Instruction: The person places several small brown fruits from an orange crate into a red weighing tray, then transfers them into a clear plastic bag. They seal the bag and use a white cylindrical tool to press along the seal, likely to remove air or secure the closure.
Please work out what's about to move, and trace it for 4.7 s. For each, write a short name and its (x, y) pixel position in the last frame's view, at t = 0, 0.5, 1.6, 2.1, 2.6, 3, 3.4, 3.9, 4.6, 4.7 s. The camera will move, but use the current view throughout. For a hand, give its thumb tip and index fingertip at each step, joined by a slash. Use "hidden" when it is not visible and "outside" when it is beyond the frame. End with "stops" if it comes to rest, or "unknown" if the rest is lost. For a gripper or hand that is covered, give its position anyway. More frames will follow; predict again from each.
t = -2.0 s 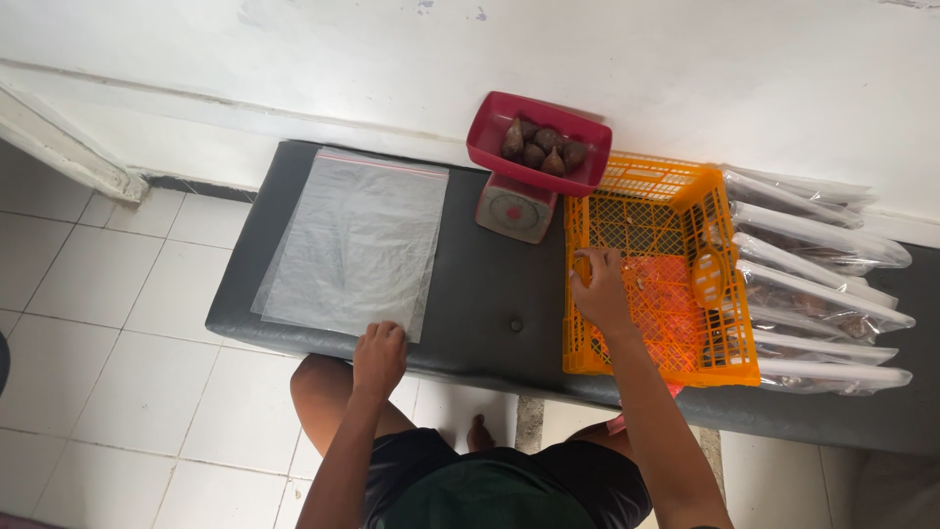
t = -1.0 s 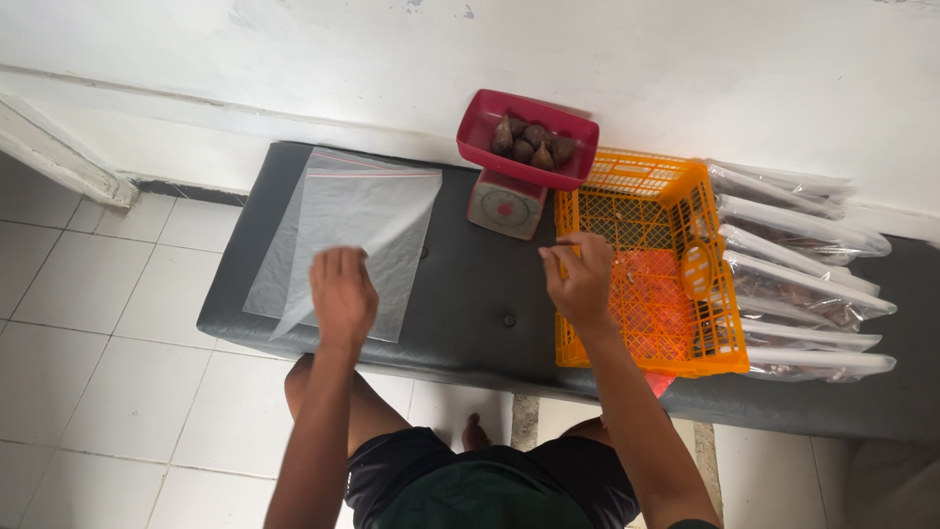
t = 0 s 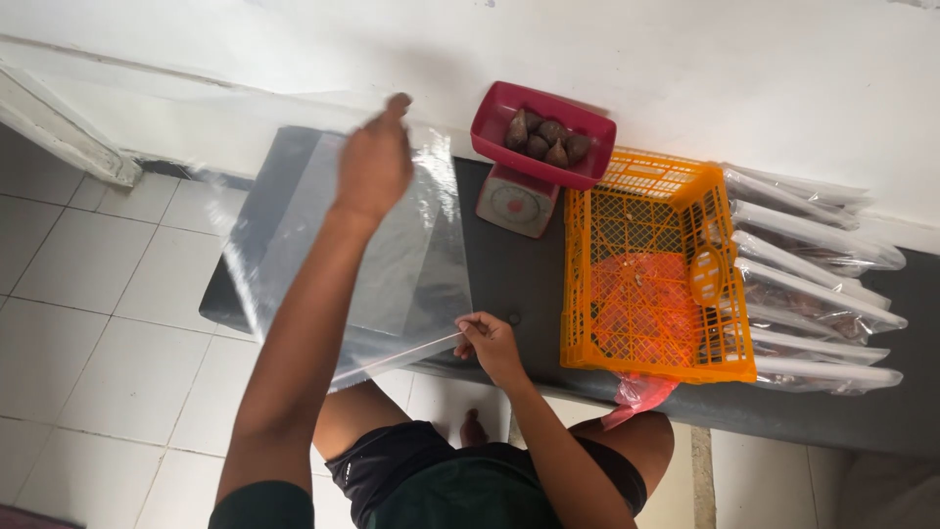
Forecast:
clear plastic zip bag: (370, 257) (379, 254) (371, 272) (368, 263) (380, 263) (402, 251) (401, 248) (405, 244) (412, 276) (414, 270)
left hand: (397, 134)/(407, 102) (448, 343)/(444, 325) (449, 325)/(455, 322) (435, 317)/(443, 313) (430, 318)/(441, 314) (344, 348)/(336, 332) (340, 345)/(331, 341) (347, 337)/(341, 330) (332, 344)/(337, 345) (337, 343)/(343, 337)
right hand: (462, 323)/(454, 326) (465, 311)/(466, 308) (474, 312)/(473, 310) (476, 311)/(500, 297) (470, 315)/(467, 311) (491, 313)/(489, 309) (485, 313)/(487, 304) (483, 302)/(485, 293) (503, 300)/(501, 285) (503, 298)/(503, 282)

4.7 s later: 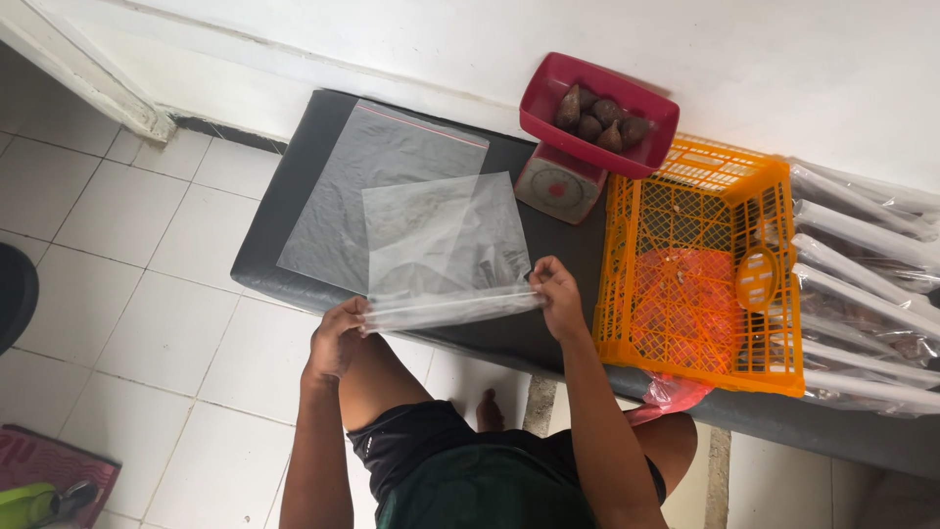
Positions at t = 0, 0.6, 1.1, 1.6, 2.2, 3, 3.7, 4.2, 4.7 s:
clear plastic zip bag: (445, 251) (443, 222) (443, 248) (448, 245) (447, 237) (446, 232) (443, 254) (441, 239) (439, 234)
left hand: (363, 321)/(370, 315) (359, 293)/(350, 286) (386, 311)/(378, 304) (377, 303)/(363, 291) (362, 294)/(348, 288) (379, 303)/(376, 300) (371, 317)/(354, 297) (363, 294)/(345, 291) (378, 286)/(390, 277)
right hand: (535, 286)/(536, 270) (540, 272)/(538, 268) (531, 290)/(537, 272) (534, 287)/(542, 260) (550, 273)/(549, 263) (533, 283)/(537, 267) (530, 291)/(538, 264) (532, 276)/(531, 264) (522, 277)/(528, 265)

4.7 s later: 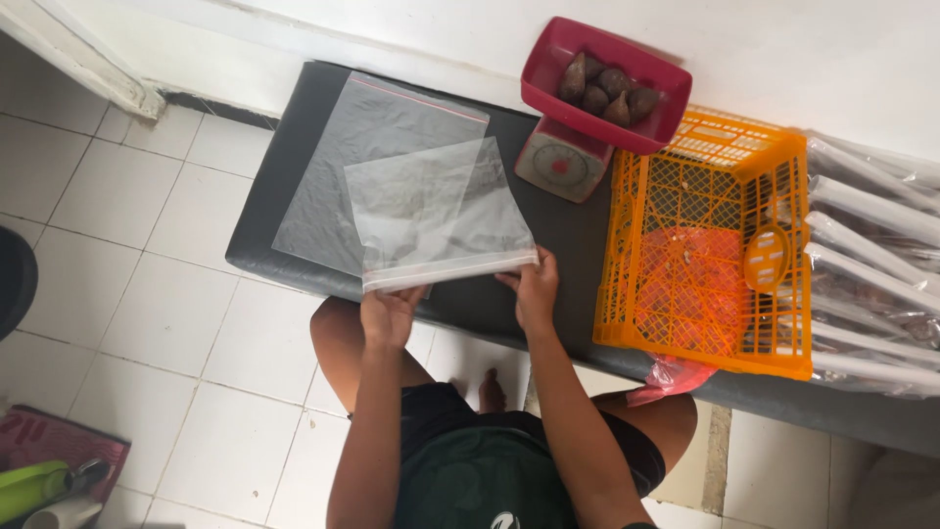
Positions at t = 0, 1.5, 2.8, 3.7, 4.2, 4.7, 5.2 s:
clear plastic zip bag: (438, 216) (445, 263) (446, 251) (445, 230) (454, 235) (456, 253) (447, 246)
left hand: (375, 270)/(388, 260) (368, 299)/(361, 286) (352, 288)/(339, 276) (381, 305)/(372, 289) (395, 290)/(400, 290) (385, 288)/(382, 281) (371, 287)/(367, 272)
right hand: (524, 260)/(531, 248) (549, 280)/(555, 262) (551, 263)/(550, 260) (529, 284)/(527, 268) (537, 275)/(532, 267) (535, 277)/(535, 264) (542, 275)/(535, 256)

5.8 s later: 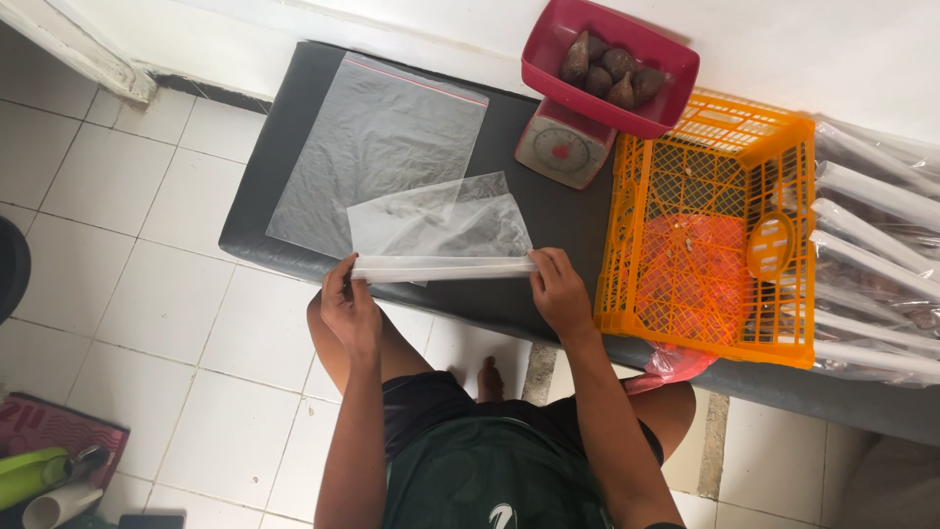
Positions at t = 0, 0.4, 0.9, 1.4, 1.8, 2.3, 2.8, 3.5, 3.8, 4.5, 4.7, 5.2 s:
clear plastic zip bag: (439, 234) (447, 231) (447, 222) (457, 252) (456, 249) (454, 242) (464, 241) (450, 247) (462, 241) (470, 241) (469, 245) (468, 262)
left hand: (356, 277)/(355, 260) (359, 283)/(352, 266) (374, 285)/(367, 272) (383, 293)/(383, 305) (385, 290)/(385, 272) (380, 284)/(369, 268) (401, 275)/(417, 265) (429, 278)/(431, 267) (392, 282)/(371, 270) (401, 286)/(400, 276) (406, 279)/(412, 275) (393, 292)/(391, 275)
right hand: (538, 266)/(529, 252) (543, 252)/(545, 253) (540, 269)/(537, 255) (550, 271)/(542, 276) (540, 278)/(537, 267) (554, 260)/(546, 260) (537, 270)/(544, 260) (535, 275)/(530, 270) (548, 258)/(562, 254) (559, 276)/(558, 264) (550, 272)/(549, 263) (551, 285)/(550, 270)

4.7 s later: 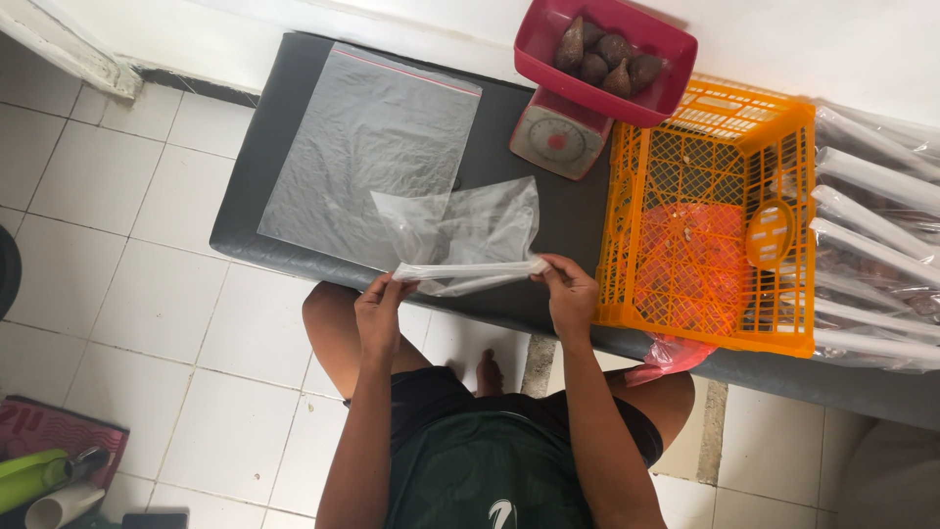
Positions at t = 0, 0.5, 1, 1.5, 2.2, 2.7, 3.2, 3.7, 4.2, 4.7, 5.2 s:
clear plastic zip bag: (463, 240) (462, 257) (454, 246) (465, 239) (464, 249) (473, 275) (469, 273) (481, 250) (475, 256) stops
left hand: (399, 275)/(405, 271) (386, 288)/(383, 272) (356, 272)/(355, 255) (394, 286)/(382, 269) (407, 281)/(410, 278) (391, 310)/(392, 294) (395, 279)/(382, 269) (389, 283)/(385, 270) (394, 286)/(390, 273) (391, 276)/(381, 262) (405, 271)/(404, 262)
right hand: (545, 265)/(544, 256) (546, 279)/(545, 263) (548, 267)/(538, 249) (550, 256)/(547, 253) (547, 263)/(547, 255) (571, 272)/(564, 274) (546, 275)/(558, 254) (582, 268)/(571, 249) (575, 272)/(561, 259) (558, 262)/(558, 256) (550, 264)/(546, 255)

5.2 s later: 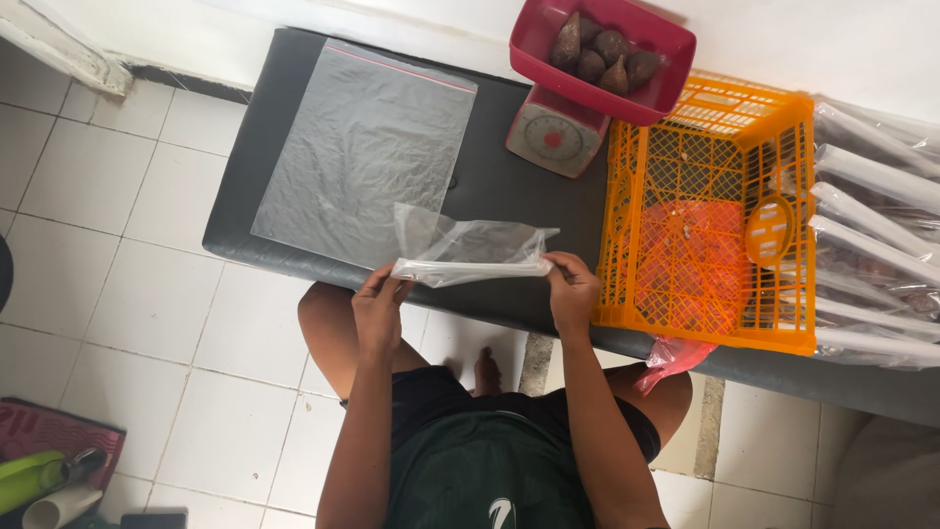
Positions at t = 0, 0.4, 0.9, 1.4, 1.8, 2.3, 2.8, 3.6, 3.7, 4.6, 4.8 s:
clear plastic zip bag: (470, 251) (471, 276) (464, 247) (474, 252) (475, 259) (468, 258) (473, 268) (473, 264) (472, 267) (484, 282) (485, 284)
left hand: (401, 271)/(400, 262) (392, 305)/(395, 289) (365, 275)/(362, 255) (390, 265)/(390, 262) (393, 264)/(396, 255) (372, 276)/(363, 258) (394, 289)/(387, 272) (388, 286)/(379, 263) (390, 284)/(381, 268) (406, 274)/(405, 277) (412, 274)/(411, 287)
right hand: (547, 263)/(544, 253) (560, 283)/(551, 270) (566, 259)/(562, 247) (562, 256)/(576, 257) (560, 257)/(556, 261) (562, 262)/(568, 258) (557, 279)/(552, 274) (555, 288)/(560, 280) (549, 290)/(557, 277) (563, 283)/(568, 272) (563, 284)/(559, 281)

